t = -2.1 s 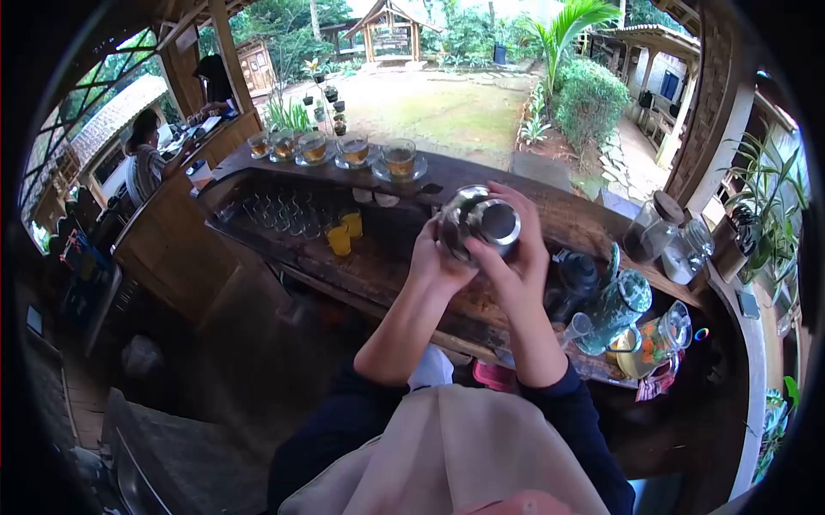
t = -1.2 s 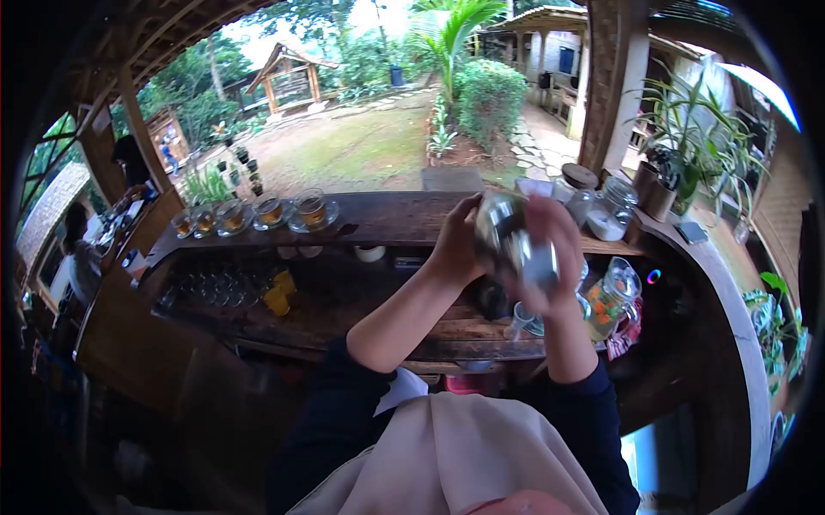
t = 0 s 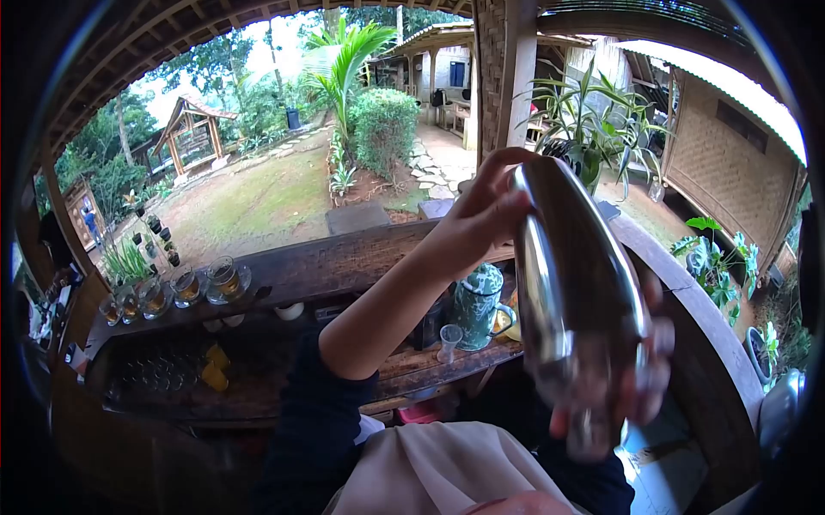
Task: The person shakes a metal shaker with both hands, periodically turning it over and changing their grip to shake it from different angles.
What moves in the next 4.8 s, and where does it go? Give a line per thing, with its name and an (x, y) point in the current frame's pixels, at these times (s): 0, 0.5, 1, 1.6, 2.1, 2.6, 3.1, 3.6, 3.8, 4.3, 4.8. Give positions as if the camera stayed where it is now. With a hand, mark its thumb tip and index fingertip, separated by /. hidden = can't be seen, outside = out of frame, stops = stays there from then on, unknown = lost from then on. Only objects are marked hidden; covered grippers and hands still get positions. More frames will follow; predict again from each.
stainless steel cocktail shaker: (580, 290) (617, 320) (622, 309) (565, 205) (543, 177) (395, 231) (268, 338) (241, 393) (265, 403) (305, 373) (393, 343)
left hand: (514, 178)/(538, 162) (573, 199)/(581, 143) (591, 167)/(606, 158) (509, 133)/(535, 140) (503, 131)/(521, 144) (367, 218)/(392, 208) (240, 301)/(268, 281) (186, 354)/(224, 323) (192, 370)/(227, 340) (221, 334)/(264, 294) (297, 271)/(351, 235)
right hand: (565, 375)/(629, 371) (584, 447)/(652, 443) (591, 412)/(667, 396) (559, 256)/(609, 212) (545, 228)/(594, 182) (389, 276)/(400, 219) (279, 384)/(265, 355) (286, 453)/(278, 456) (312, 452)/(303, 455) (350, 432)/(357, 435) (419, 403)/(419, 402)

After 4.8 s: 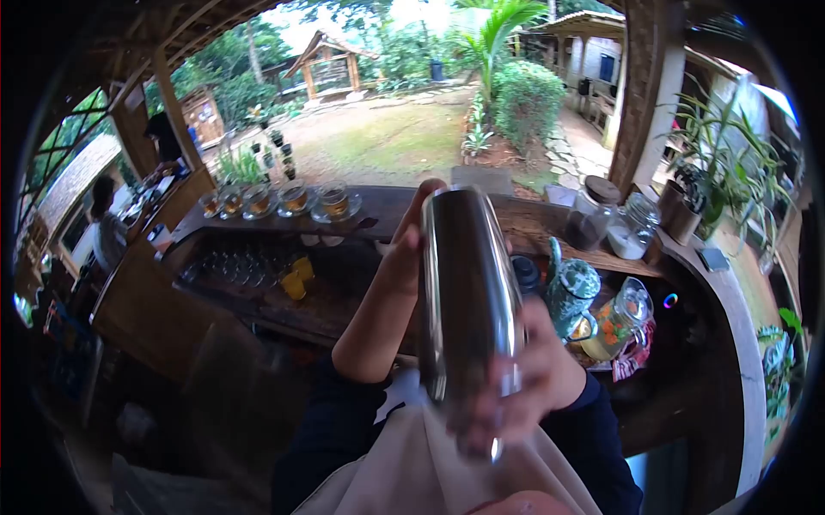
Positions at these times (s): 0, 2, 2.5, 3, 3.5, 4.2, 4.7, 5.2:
stainless steel cocktail shaker: (468, 306) (691, 246) (681, 236) (682, 175) (636, 149) (348, 246) (236, 281) (218, 287)
left hand: (401, 208)/(464, 190) (649, 147)/(665, 145) (665, 152)/(684, 155) (663, 133)/(678, 142) (590, 110)/(604, 123) (316, 177)/(381, 146) (227, 214)/(269, 203) (200, 232)/(231, 218)
right hand: (466, 373)/(465, 372) (670, 283)/(740, 252) (664, 283)/(714, 249) (677, 203)/(725, 178) (647, 181)/(682, 148) (341, 331)/(320, 324) (222, 332)/(198, 299) (219, 346)/(202, 346)

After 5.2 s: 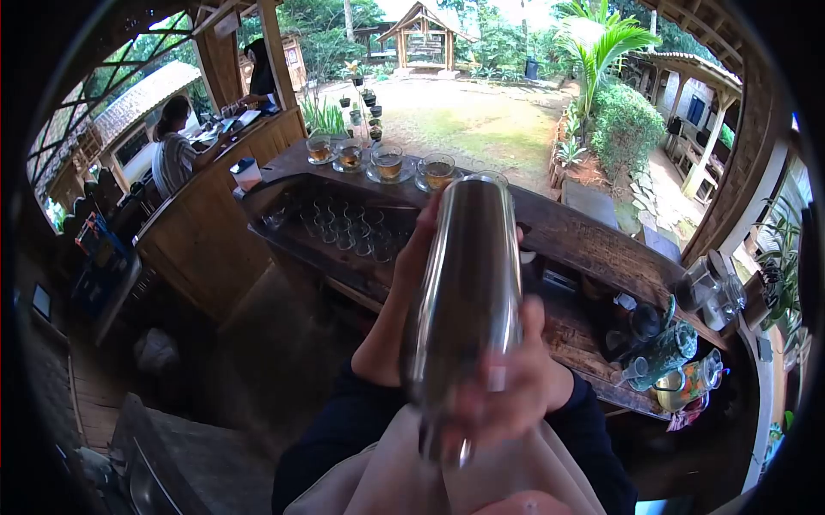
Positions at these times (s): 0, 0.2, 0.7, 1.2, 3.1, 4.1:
stainless steel cocktail shaker: (465, 303) (471, 253) (601, 240) (733, 264) (772, 283) (766, 339)
left hand: (427, 209)/(494, 211) (447, 207)/(490, 202) (569, 214)/(600, 216) (729, 268)/(734, 255) (754, 243)/(760, 254) (763, 252)/(778, 274)
right hand: (427, 373)/(437, 386) (470, 303)/(492, 261) (597, 288)/(626, 251) (732, 292)/(757, 265) (776, 312)/(795, 295) (758, 365)/(784, 370)

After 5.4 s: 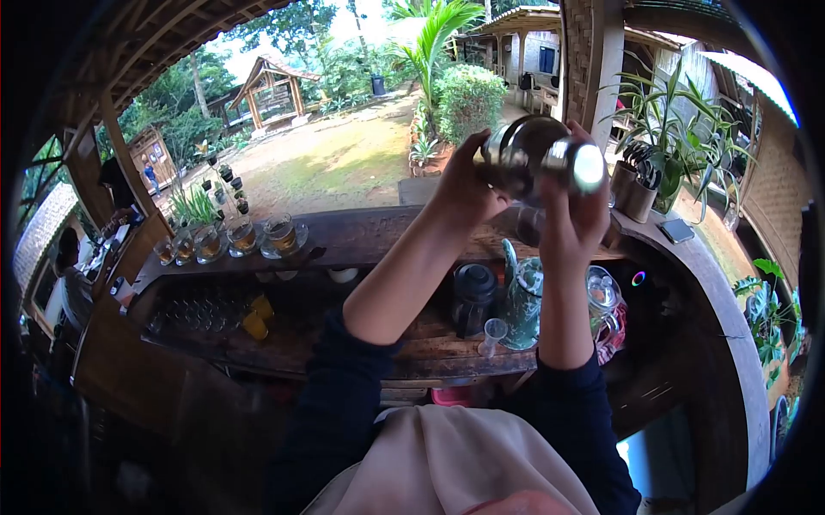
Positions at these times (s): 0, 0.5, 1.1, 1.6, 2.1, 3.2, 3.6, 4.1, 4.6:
stainless steel cocktail shaker: (535, 158) (485, 189) (534, 208) (574, 202) (513, 220) (358, 255) (275, 313) (196, 317) (224, 298)
left hand: (482, 130)/(513, 140) (456, 150)/(490, 145) (475, 92)/(498, 74) (533, 82)/(568, 85) (469, 129)/(495, 113) (328, 243)/(368, 227) (256, 258)/(285, 245) (193, 275)/(213, 260) (219, 263)/(243, 251)
right hand: (532, 194)/(572, 147) (482, 230)/(499, 174) (557, 302)/(630, 299) (536, 204)/(622, 210) (481, 262)/(541, 208) (347, 292)/(343, 258) (271, 362)/(258, 359) (178, 363)/(166, 353) (205, 345)/(198, 331)

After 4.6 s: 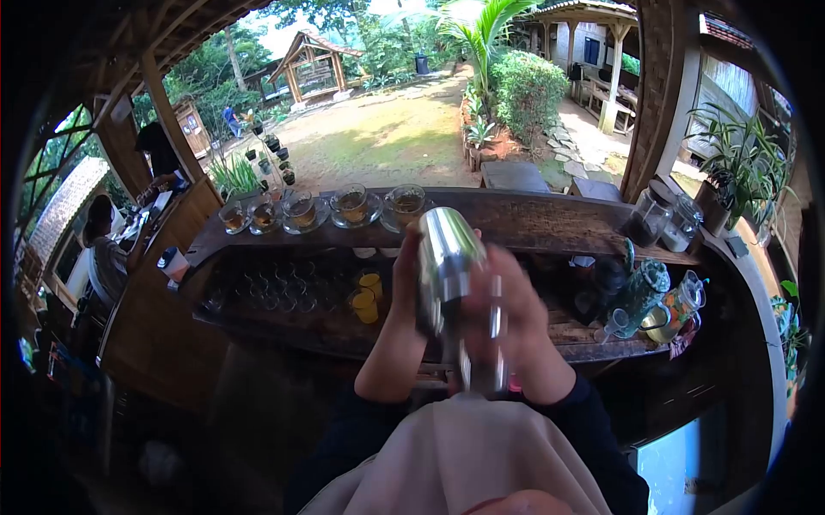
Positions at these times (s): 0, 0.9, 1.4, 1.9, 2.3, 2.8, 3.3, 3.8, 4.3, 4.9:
stainless steel cocktail shaker: (458, 286) (653, 339) (660, 328) (657, 319) (639, 328) (641, 360) (563, 351) (438, 324) (363, 308) (346, 247)
left hand: (407, 238)/(447, 225) (592, 266)/(642, 248) (605, 252)/(646, 257) (605, 266)/(632, 258) (592, 257)/(624, 265) (580, 283)/(609, 257) (498, 286)/(529, 262) (367, 258)/(401, 234) (333, 252)/(374, 233) (325, 242)/(348, 237)
right hand: (461, 353)/(467, 336) (626, 385)/(644, 393) (671, 384)/(686, 381) (670, 368)/(680, 369) (662, 381)/(665, 374) (650, 411)/(650, 421) (580, 418)/(581, 421) (446, 389)/(461, 387) (369, 377)/(357, 379) (318, 274)/(341, 232)

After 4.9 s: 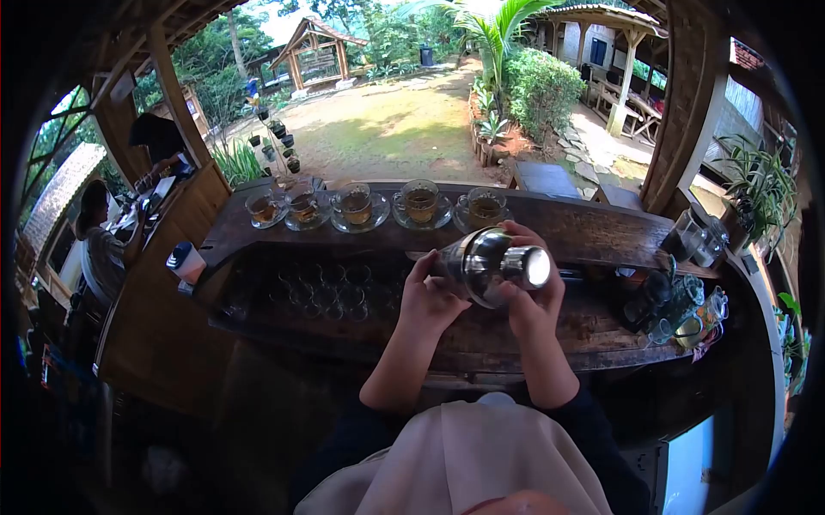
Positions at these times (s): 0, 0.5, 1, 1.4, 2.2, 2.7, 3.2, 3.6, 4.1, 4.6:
stainless steel cocktail shaker: (485, 265) (419, 257) (437, 303) (458, 272) (440, 272) (442, 277) (454, 266) (513, 251) (586, 187) (653, 164)
left hand: (430, 252)/(460, 248) (368, 242)/(406, 232) (396, 256)/(449, 245) (418, 239)/(456, 232) (408, 232)/(448, 228) (412, 248)/(451, 244) (420, 244)/(450, 238) (472, 191)/(500, 187) (551, 154)/(575, 162) (604, 122)/(617, 140)
right hand: (491, 306)/(507, 252) (410, 325)/(409, 279) (428, 373)/(425, 360) (450, 318)/(463, 273) (443, 340)/(446, 316) (452, 327)/(456, 295) (451, 310)/(463, 262) (511, 324)/(529, 295) (591, 227)/(618, 181) (671, 189)/(695, 151)

